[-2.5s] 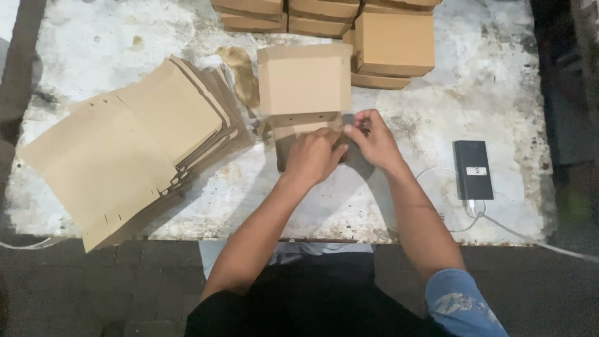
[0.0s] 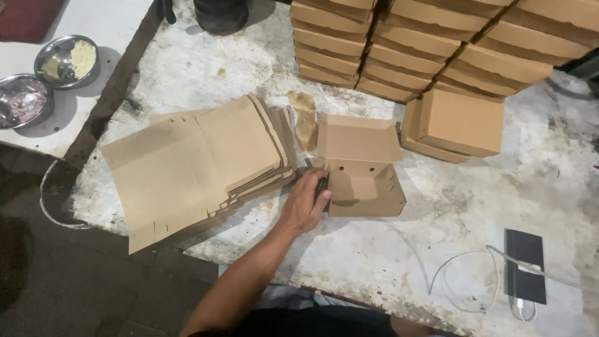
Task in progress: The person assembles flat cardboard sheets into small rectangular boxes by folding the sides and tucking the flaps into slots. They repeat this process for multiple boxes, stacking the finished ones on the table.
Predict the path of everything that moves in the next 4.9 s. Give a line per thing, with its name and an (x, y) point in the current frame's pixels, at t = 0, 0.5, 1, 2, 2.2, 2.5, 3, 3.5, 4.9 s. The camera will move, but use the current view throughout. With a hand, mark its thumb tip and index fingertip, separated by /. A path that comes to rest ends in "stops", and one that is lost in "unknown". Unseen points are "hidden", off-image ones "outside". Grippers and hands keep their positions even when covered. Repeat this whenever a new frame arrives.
brown cardboard box: (360, 167) (363, 170) (361, 174) (376, 203) (384, 199) (403, 213) (384, 212) (394, 212) (363, 181)
left hand: (328, 191)/(328, 174) (330, 192)/(329, 177) (328, 180)/(320, 169) (341, 203)/(346, 204) (338, 203)/(342, 203) (339, 199)/(340, 199) (342, 184)/(345, 184) (354, 191)/(356, 192) (327, 170)/(332, 151)

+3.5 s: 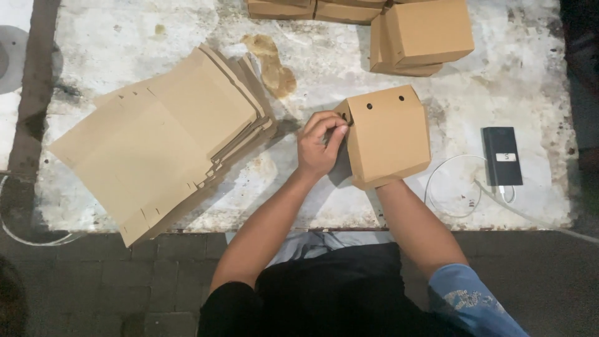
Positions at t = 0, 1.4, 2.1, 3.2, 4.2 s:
brown cardboard box: (384, 136) (347, 112) (352, 132) (357, 130) (348, 75)
left hand: (343, 122)/(344, 122) (309, 109)/(310, 87) (374, 121)/(361, 106) (377, 82)/(380, 85) (402, 70)/(402, 65)
right hand: (386, 140)/(383, 141) (393, 103)/(382, 92) (389, 120)/(399, 106) (391, 97)/(397, 89) (409, 65)/(409, 70)

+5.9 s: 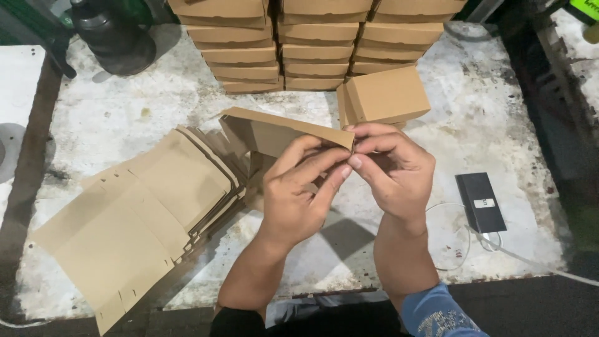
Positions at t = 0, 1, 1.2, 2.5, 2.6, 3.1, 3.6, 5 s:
brown cardboard box: (281, 150) (305, 156) (313, 119) (346, 135) (346, 136) (339, 137) (303, 142) (351, 92)
left hand: (348, 163)/(348, 154) (281, 135)/(283, 132) (324, 147)/(329, 149) (331, 146)/(335, 146) (331, 147)/(336, 148) (344, 154)/(343, 152) (251, 128)/(243, 134) (305, 153)/(310, 161)
right hand: (351, 157)/(356, 151) (391, 122)/(406, 116) (374, 148)/(356, 148) (359, 142)/(358, 140) (361, 144)/(359, 143) (354, 142)/(350, 132) (416, 125)/(431, 96) (346, 168)/(376, 117)

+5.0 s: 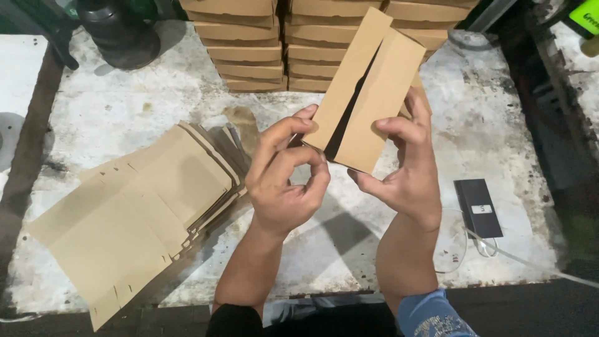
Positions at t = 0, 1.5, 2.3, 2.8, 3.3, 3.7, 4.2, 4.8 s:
brown cardboard box: (365, 94) (349, 82) (407, 104) (410, 91) (404, 106) stops
brown cardboard box blank: (129, 217) (129, 217) (129, 217) (129, 217) (129, 217) (135, 217) (140, 208) (285, 172)
left hand: (315, 153)/(320, 160) (355, 156)/(344, 167) unknown
right hand: (353, 170)/(385, 121) (374, 141)/(384, 101) (399, 117)/(396, 128) (405, 105)/(424, 114) (367, 148)/(380, 140) (317, 173)/(315, 168) (316, 177)/(314, 174) (330, 180)/(321, 160)

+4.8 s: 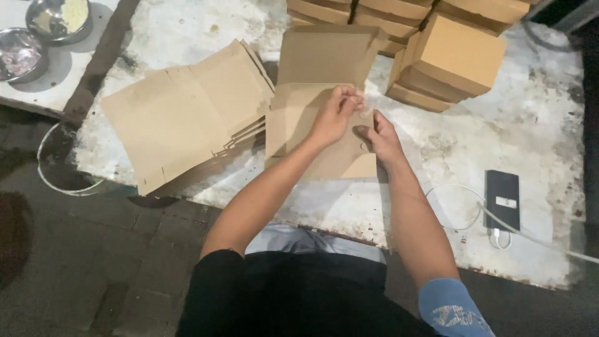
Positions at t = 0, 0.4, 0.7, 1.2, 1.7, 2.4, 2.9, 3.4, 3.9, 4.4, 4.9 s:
brown cardboard box blank: (323, 108) (331, 104) (324, 98) (321, 94) (320, 93) (318, 94) (320, 87) (352, 84) (346, 84) (347, 83) (357, 77)
left hand: (351, 98)/(353, 95) (359, 159)/(360, 156) (344, 136)/(341, 141) (343, 129)/(345, 134) (348, 135)/(347, 127) (348, 134)/(346, 124) (344, 130)/(339, 121) (331, 118)/(310, 104) (325, 121)/(304, 102) (324, 117)/(310, 106) (328, 121)/(326, 106)
right hand: (363, 127)/(359, 109) (370, 115)/(372, 103) (365, 119)/(371, 100) (350, 133)/(360, 105) (354, 132)/(363, 103) (352, 132)/(359, 106) (348, 138)/(353, 126) (402, 115)/(404, 112) (353, 150)/(347, 130) (334, 165)/(336, 143) (355, 135)/(365, 140)

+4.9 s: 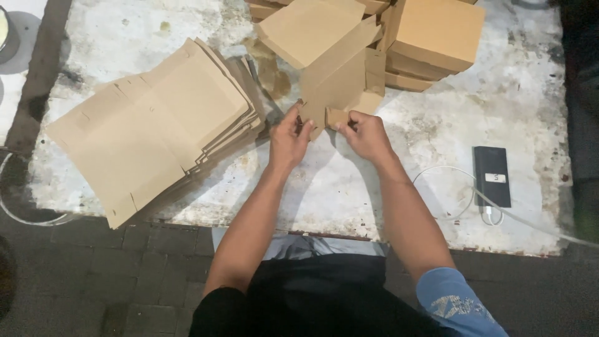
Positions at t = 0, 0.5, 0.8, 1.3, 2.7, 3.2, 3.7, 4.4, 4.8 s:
brown cardboard box blank: (329, 64) (331, 65) (331, 63) (327, 69) (305, 100) (302, 99) (298, 94) (298, 97) (299, 103)
left hand: (304, 117)/(300, 100) (320, 130)/(310, 112) (321, 131)/(311, 111) (331, 136)/(323, 134) (294, 121)/(278, 98) (326, 86)/(326, 83) (326, 109)/(323, 101) (328, 114)/(331, 109) (331, 120)/(335, 115)
right hand: (336, 126)/(347, 131) (330, 134)/(331, 129) (328, 134)/(327, 128) (327, 139)/(325, 130) (338, 117)/(350, 91) (347, 119)/(342, 110) (350, 105)/(347, 109) (343, 109)/(343, 117) (340, 113)/(342, 120)

